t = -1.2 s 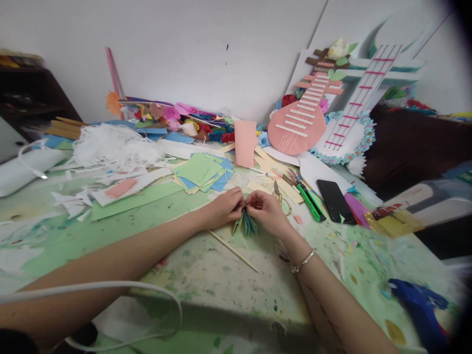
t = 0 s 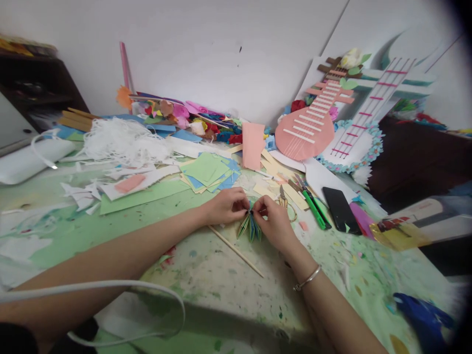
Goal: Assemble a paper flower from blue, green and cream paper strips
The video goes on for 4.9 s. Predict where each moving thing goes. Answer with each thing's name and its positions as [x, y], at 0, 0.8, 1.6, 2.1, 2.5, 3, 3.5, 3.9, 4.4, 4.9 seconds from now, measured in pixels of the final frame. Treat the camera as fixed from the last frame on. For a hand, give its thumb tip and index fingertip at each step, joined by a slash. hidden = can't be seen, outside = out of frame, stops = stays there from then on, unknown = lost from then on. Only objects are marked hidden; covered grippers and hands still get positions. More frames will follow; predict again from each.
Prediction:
right hand: [257, 212]/[256, 212] [258, 214]/[256, 210] [256, 217]/[256, 209] [255, 220]/[255, 206] [257, 217]/[255, 206] [259, 214]/[251, 217] [256, 216]/[255, 202] [257, 214]/[254, 206] [256, 214]/[252, 211] [255, 212]/[253, 211]

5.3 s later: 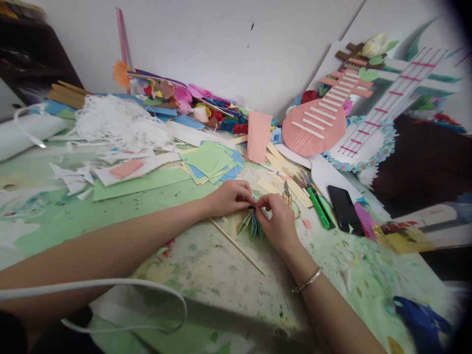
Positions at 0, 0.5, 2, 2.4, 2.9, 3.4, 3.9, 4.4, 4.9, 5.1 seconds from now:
blue, green and cream folded paper bundle: [252, 219] [252, 219] [255, 218] [257, 216] [258, 216] [260, 200] [261, 198] [262, 202] [262, 198] [266, 192]
left hand: [252, 205]/[255, 207] [247, 208]/[251, 208] [252, 208]/[250, 210] [253, 210]/[250, 210] [257, 214]/[251, 216] [252, 198]/[258, 199] [255, 196]/[257, 197] [257, 200]/[259, 200] [255, 199]/[257, 199] [256, 190]/[258, 189]
right hand: [260, 208]/[259, 209] [262, 209]/[260, 207] [270, 213]/[263, 212] [264, 210]/[261, 212] [267, 213]/[263, 213] [270, 202]/[267, 203] [273, 203]/[269, 203] [272, 204]/[271, 207] [271, 202]/[269, 206] [275, 196]/[275, 201]

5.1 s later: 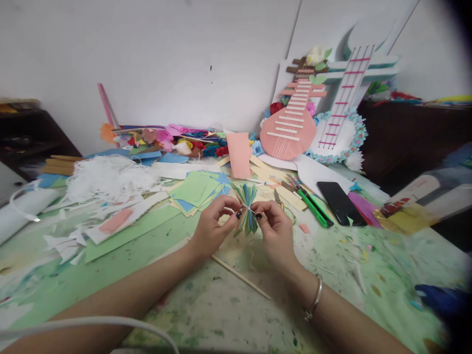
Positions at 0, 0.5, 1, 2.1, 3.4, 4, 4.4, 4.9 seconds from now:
blue, green and cream folded paper bundle: [247, 209] [242, 229] [230, 220] [237, 219] [233, 240] [234, 249] [237, 252] [237, 254]
left hand: [237, 210]/[240, 208] [251, 220]/[254, 212] [241, 217]/[245, 209] [240, 217]/[238, 216] [237, 236]/[235, 224] [238, 239]/[235, 233] [239, 239]/[240, 239] [242, 239]/[235, 241]
right hand: [257, 212]/[258, 216] [237, 224]/[237, 220] [249, 214]/[253, 200] [245, 218]/[252, 220] [243, 233]/[246, 226] [244, 239]/[245, 235] [246, 240]/[246, 234] [246, 240]/[251, 236]

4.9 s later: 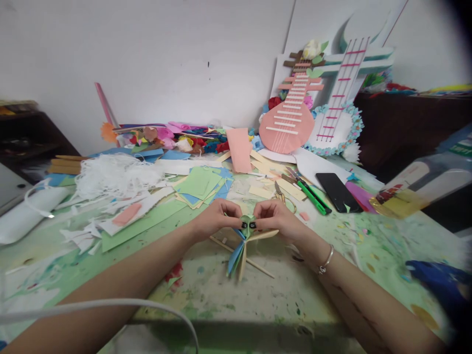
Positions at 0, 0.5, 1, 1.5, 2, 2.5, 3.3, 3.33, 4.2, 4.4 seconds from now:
blue, green and cream folded paper bundle: [244, 239] [245, 237] [246, 236] [245, 239] [245, 235] [245, 237] [246, 234] [246, 234] [238, 213] [230, 203]
thin wooden stick: [246, 259] [246, 259] [246, 259] [246, 259] [246, 259] [246, 259] [246, 259] [246, 259] [246, 259] [236, 248]
left hand: [248, 225]/[242, 227] [246, 223]/[239, 226] [244, 223]/[239, 227] [246, 229]/[242, 228] [241, 225]/[239, 227] [244, 231]/[244, 231] [241, 224]/[245, 228] [240, 224]/[245, 228] [234, 207]/[234, 206] [229, 196]/[227, 198]
right hand: [251, 226]/[256, 223] [252, 223]/[257, 222] [254, 225]/[260, 223] [253, 232]/[255, 227] [254, 229]/[260, 224] [256, 229]/[256, 229] [258, 225]/[252, 225] [258, 225]/[250, 223] [260, 213]/[263, 215] [250, 248]/[254, 245]

